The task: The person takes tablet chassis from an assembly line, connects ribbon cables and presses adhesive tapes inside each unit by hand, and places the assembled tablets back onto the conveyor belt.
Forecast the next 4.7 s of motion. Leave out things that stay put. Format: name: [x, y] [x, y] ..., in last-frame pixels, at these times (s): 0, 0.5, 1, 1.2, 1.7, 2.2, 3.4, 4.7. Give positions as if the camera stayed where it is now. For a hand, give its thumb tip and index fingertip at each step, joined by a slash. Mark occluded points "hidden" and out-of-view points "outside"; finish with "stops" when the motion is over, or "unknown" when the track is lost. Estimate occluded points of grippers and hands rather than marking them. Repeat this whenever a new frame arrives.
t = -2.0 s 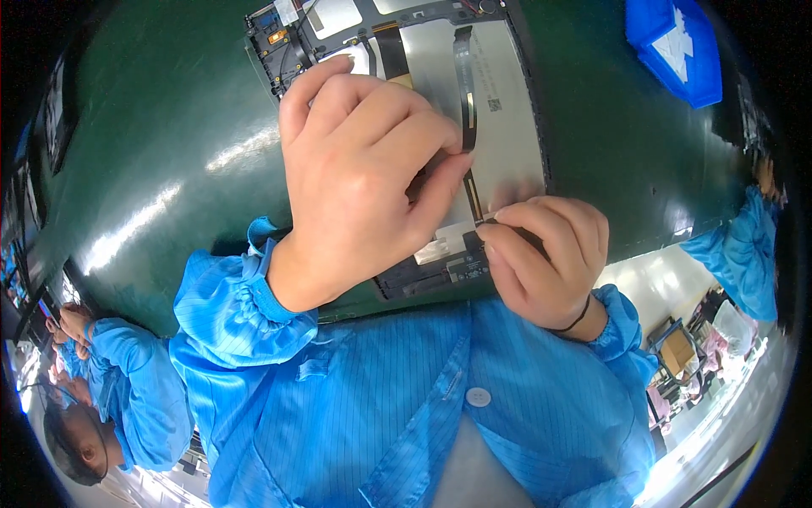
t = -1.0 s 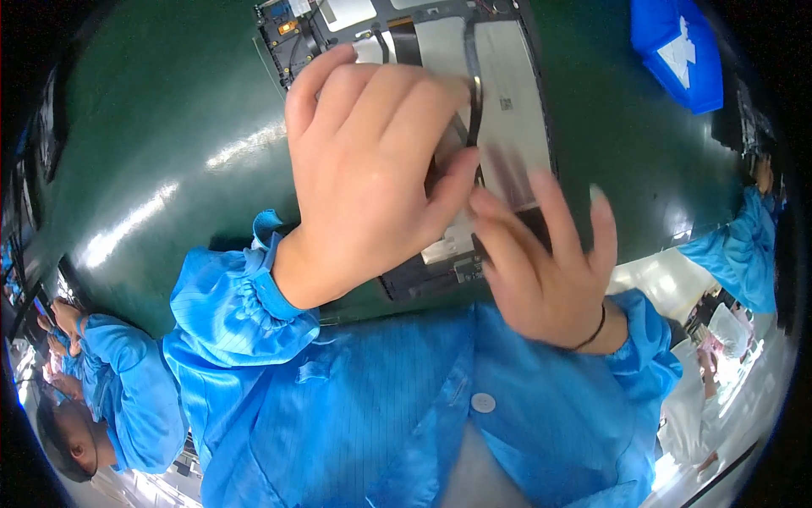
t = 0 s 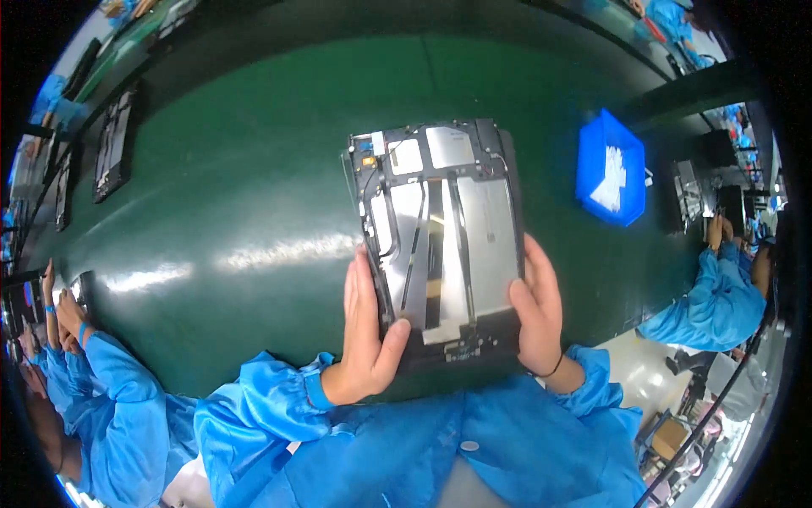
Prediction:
black tablet chassis: [438, 239] [415, 27] [385, 26] stops
left hand: [403, 318]/[361, 253] [418, 252]/[391, 196] [465, 289]/[469, 274] [485, 287]/[491, 277] [469, 296]/[475, 289] [457, 287]/[461, 278] [478, 277]/[481, 270] [503, 264]/[509, 256]
right hand: [512, 283]/[520, 233] [469, 33]/[470, 24] [435, 300]/[413, 283] [459, 293]/[439, 267] [447, 291]/[426, 262] [440, 295]/[421, 271] [467, 287]/[448, 261] [501, 262]/[482, 239]

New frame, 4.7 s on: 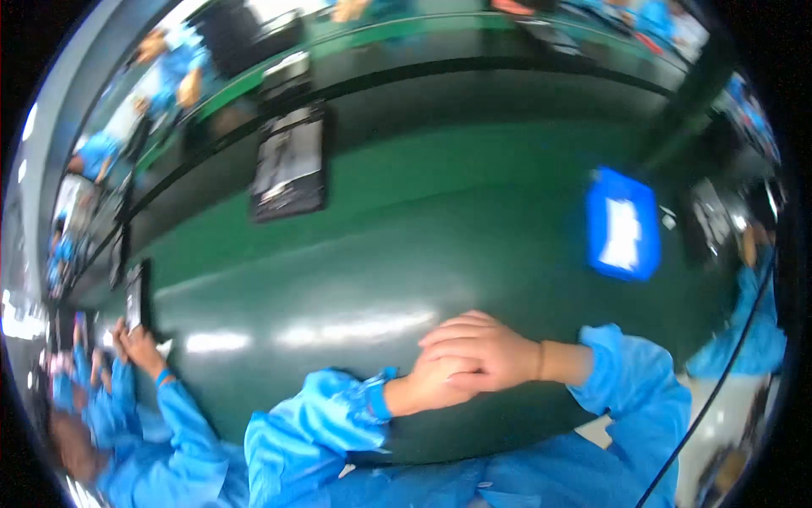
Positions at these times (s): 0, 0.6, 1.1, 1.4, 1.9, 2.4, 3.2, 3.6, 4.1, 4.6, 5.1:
left hand: [470, 377]/[478, 368] [501, 356]/[507, 351] [514, 353]/[521, 344] [499, 353]/[507, 344] [485, 348]/[491, 340] [482, 344]/[488, 337] [479, 350]/[485, 341] [479, 350]/[485, 341] [484, 348]/[491, 339] [506, 352]/[514, 342] [507, 347]/[514, 339]
right hand: [445, 384]/[425, 360] [472, 365]/[452, 341] [487, 359]/[468, 338] [478, 360]/[459, 338] [466, 353]/[450, 334] [464, 351]/[450, 332] [458, 358]/[442, 337] [459, 358]/[443, 339] [464, 354]/[450, 334] [480, 356]/[461, 333] [481, 351]/[462, 327]

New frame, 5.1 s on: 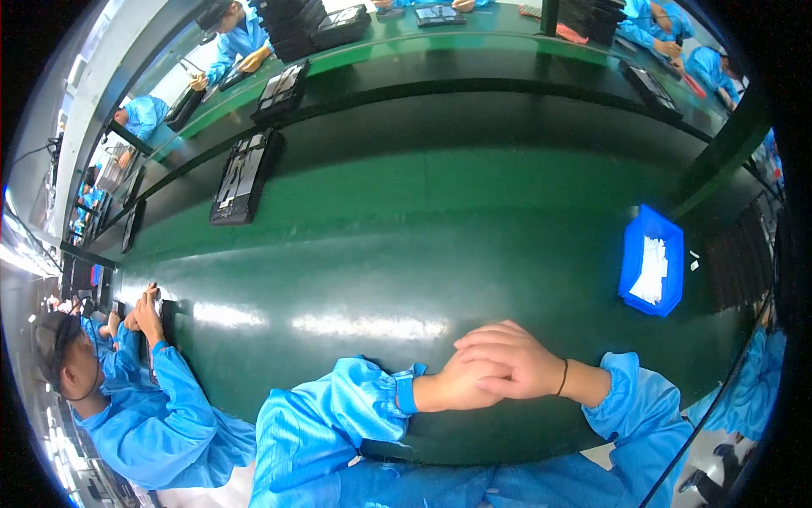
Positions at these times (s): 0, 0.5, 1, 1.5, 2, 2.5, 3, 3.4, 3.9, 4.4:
left hand: [505, 384]/[514, 377] [508, 384]/[517, 378] [509, 382]/[519, 377] [509, 382]/[518, 378] [513, 381]/[522, 373] [526, 375]/[529, 367] [522, 378]/[525, 370] stops
right hand: [478, 385]/[463, 357] [482, 385]/[468, 358] [483, 384]/[468, 355] [482, 385]/[467, 357] [484, 384]/[469, 357] [487, 377]/[478, 350] [487, 377]/[477, 348] [487, 379]/[472, 352] stops

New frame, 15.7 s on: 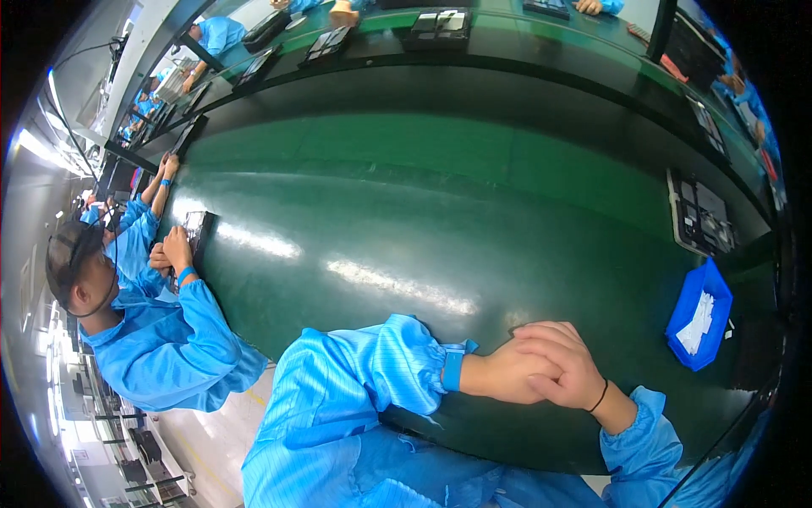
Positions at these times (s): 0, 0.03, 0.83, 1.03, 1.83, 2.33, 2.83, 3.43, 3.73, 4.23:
black tablet chassis: [700, 215] [700, 215] [700, 215] [688, 202] [636, 142] [563, 309] [563, 316] stops
small white tape backing: hidden hidden hidden hidden hidden hidden hidden [531, 382] [532, 374] [735, 330]
left hand: [549, 389]/[557, 382] [549, 389]/[557, 382] [553, 385]/[560, 385] [554, 389]/[560, 390] [556, 330]/[564, 284] [493, 395]/[499, 324] [529, 360]/[537, 352] [501, 386]/[517, 393] [510, 389]/[520, 395] [549, 339]/[553, 328]
right hand: [527, 381]/[520, 348] [527, 381]/[520, 348] [650, 128]/[642, 118] [692, 174]/[686, 160] [672, 127]/[651, 95] [602, 323]/[615, 284] [579, 364]/[580, 344] [533, 393]/[542, 377] [536, 389]/[546, 379] [733, 333]/[741, 328]

